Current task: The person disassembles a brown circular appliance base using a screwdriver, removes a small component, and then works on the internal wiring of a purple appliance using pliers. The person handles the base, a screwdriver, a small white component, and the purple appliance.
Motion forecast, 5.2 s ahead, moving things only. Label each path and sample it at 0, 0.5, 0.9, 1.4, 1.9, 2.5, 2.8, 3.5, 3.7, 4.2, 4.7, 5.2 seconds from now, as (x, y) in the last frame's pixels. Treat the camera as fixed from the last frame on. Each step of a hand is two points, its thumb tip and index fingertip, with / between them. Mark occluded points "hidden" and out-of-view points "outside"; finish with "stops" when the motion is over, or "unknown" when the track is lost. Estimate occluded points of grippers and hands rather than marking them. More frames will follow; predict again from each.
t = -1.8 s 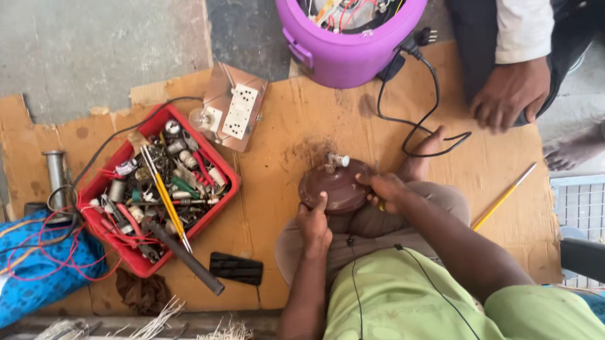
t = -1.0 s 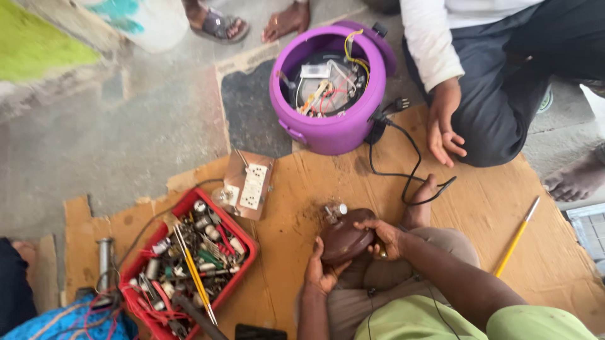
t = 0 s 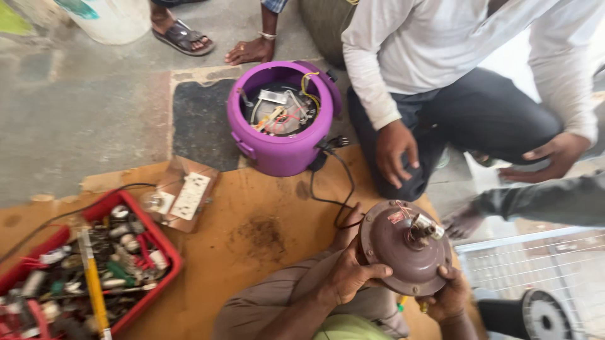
brown round motor base: (405, 247) (438, 254) (426, 251) (467, 199) (470, 160) (470, 160) (470, 160) hidden hidden hidden hidden hidden
purple cooker body: (280, 117) (280, 117) (280, 117) (280, 117) (280, 122) (283, 145) (285, 174) (260, 184) stops
purple round cover plate: (327, 87) (327, 87) (327, 87) (327, 87) (327, 87) (327, 87) (327, 87) (327, 87) (291, 146) (257, 132) (233, 143) (233, 142)
small yellow screwdriver: (423, 306) (448, 310) (437, 310) (477, 266) (371, 299) (375, 284) (381, 287) (344, 178) (344, 171) (344, 149) (328, 152) (313, 172)
left hand: (385, 269)/(375, 223) (415, 275)/(409, 247) (405, 267)/(402, 250) (313, 190)/(306, 185) (268, 147)/(241, 161) (272, 187)/(264, 189) (280, 228)/(265, 226) (265, 285)/(266, 279) (232, 309)/(233, 304) (227, 250)/(223, 245) (243, 208)/(243, 204) (270, 252)/(264, 246)
right hand: (436, 267)/(424, 251) (472, 276)/(457, 270) (459, 273)/(443, 267) (506, 251)/(477, 246) (355, 283)/(356, 294) (359, 268)/(361, 281) (368, 268)/(367, 277) (343, 163)/(337, 175) (339, 166)/(334, 170) (329, 144)/(327, 125) (309, 155)/(306, 147) (305, 189)/(305, 176)

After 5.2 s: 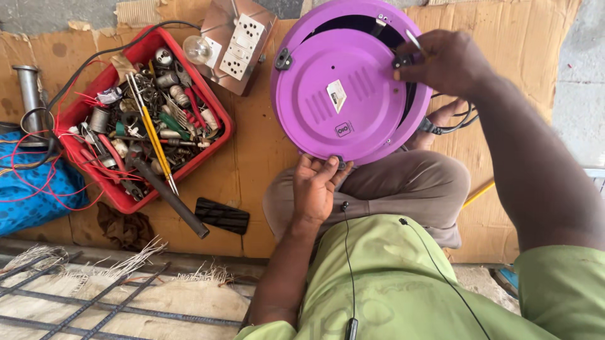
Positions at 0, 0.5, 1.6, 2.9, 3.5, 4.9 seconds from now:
purple round cover plate: (342, 94) (338, 100) (321, 76) (288, 95) (361, 100) (312, 107)
small yellow screwdriver: (421, 49) (465, 60) (420, 22) (423, 22) (411, 54) (399, 152)
left hand: (332, 156)/(326, 146) (341, 168)/(330, 164) (297, 96)/(283, 85) (300, 106)/(291, 77) (298, 110)/(290, 82) (290, 108)/(281, 82)
right hand: (400, 77)/(404, 52) (430, 70)/(432, 63) (397, 33)/(404, 23) (402, 34)/(406, 23) (396, 48)/(403, 37) (379, 155)/(379, 139)

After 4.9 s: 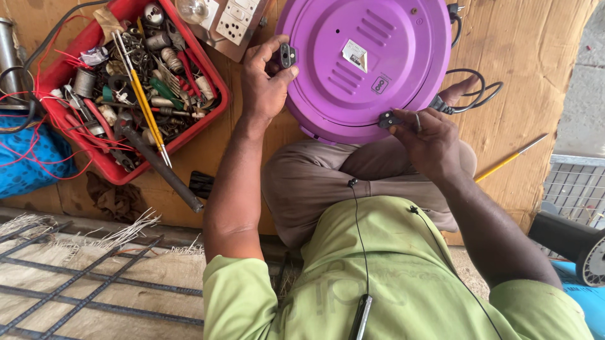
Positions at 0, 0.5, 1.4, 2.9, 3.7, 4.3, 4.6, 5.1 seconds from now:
purple round cover plate: (362, 52) (360, 55) (369, 41) (373, 36) (341, 11) (295, 12) outside outside
small yellow screwdriver: (418, 126) (419, 126) (444, 118) (435, 122) (461, 120) (443, 140) (443, 180) (444, 180)
left hand: (296, 71)/(288, 38) (296, 71)/(287, 40) (302, 59)/(291, 24) (301, 54)/(284, 24) (275, 46)/(273, 27) (231, 50)/(242, 33) (227, 11)/(241, 3) (233, 2)/(249, 2)
right hand: (395, 128)/(396, 110) (394, 131)/(397, 113) (405, 122)/(421, 100) (393, 126)/(412, 105) (450, 91)/(450, 83) (417, 137)/(416, 125) (423, 176)/(418, 169) (421, 176)/(419, 173)

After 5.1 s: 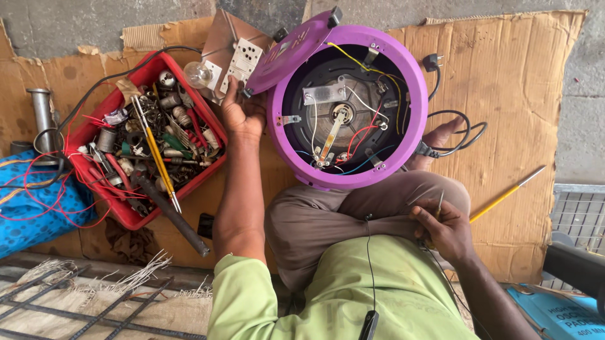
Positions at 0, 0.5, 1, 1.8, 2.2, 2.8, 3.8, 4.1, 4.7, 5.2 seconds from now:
purple cooker body: (347, 108) (347, 108) (347, 108) (347, 108) (337, 108) (332, 103) (339, 111) (399, 35) stops
purple round cover plate: (290, 52) (291, 48) (457, 103) stops
small yellow screwdriver: (437, 215) (435, 211) (441, 201) (486, 187) (496, 162) stops
black power cord: (459, 134) (459, 134) (459, 134) (459, 134) (459, 134) (473, 151) (593, 157) (478, 169) (469, 146) (476, 152)
left hand: (229, 77)/(243, 74) (229, 69)/(248, 69) (317, 111)/(315, 103) (348, 176)/(331, 186) (357, 162)/(310, 162) (332, 159)/(290, 139) (309, 133)/(286, 85) (304, 129)/(284, 112) (268, 170)/(266, 176) (141, 203)/(137, 201)
right hand: (416, 211)/(414, 208) (417, 208)/(416, 206) (421, 198)/(419, 198) (467, 194)/(485, 193) (481, 166)/(477, 168) (494, 143)/(494, 129) (542, 173)/(550, 163) (513, 171)/(514, 164) (474, 149)/(476, 142) (484, 156)/(483, 153)

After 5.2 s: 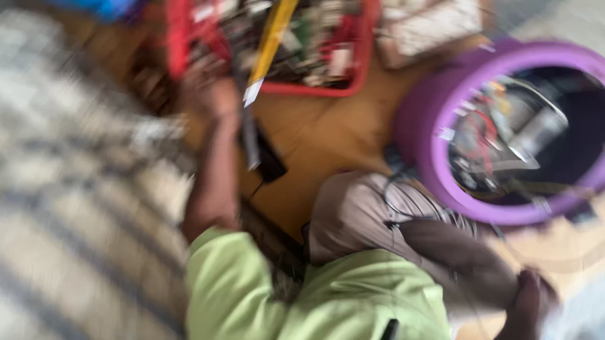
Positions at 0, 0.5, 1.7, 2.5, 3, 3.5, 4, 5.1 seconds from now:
purple cooker body: (510, 130) (510, 130) (510, 130) (510, 130) (427, 125) (459, 141) (501, 148) (530, 169)
red-handled pliers: (203, 38) (191, 51) (151, 7) outside outside outside outside outside
black power cord: (520, 260) (569, 260) (560, 252) (408, 152) stops
left hand: (214, 68)/(213, 64) (206, 96)/(198, 109) (81, 35)/(71, 38) (557, 297)/(559, 278) (517, 248)/(513, 212) (515, 255)/(507, 227) (500, 244)/(511, 215) (501, 153)/(503, 152)
right hand: (525, 267)/(522, 264) (556, 272)/(554, 274) (557, 249)/(556, 246) outside outside outside outside outside

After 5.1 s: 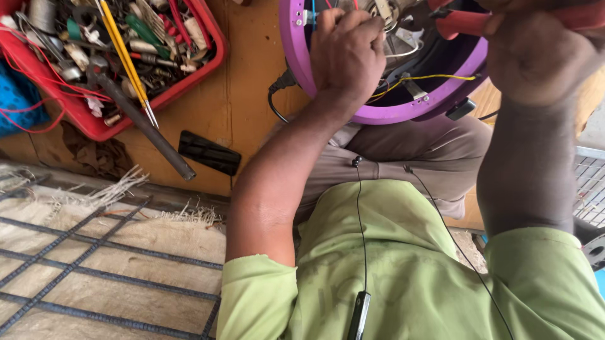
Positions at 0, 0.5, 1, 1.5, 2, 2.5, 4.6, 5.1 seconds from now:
red-handled pliers: (468, 21) (444, 13) (440, 17) (434, 20) (426, 28) (417, 31) hidden hidden
left hand: (380, 33)/(379, 32) (381, 34)/(382, 27) (380, 35)/(381, 19) (379, 37)/(382, 18) (378, 37)/(377, 31) (383, 37)/(379, 31) (374, 48)/outside (375, 47)/outside
right hand: (487, 20)/(468, 21) (483, 13)/(466, 14) (478, 16)/(474, 30) (470, 4)/(479, 26) (464, 4)/(481, 23) outside/(488, 12) unknown

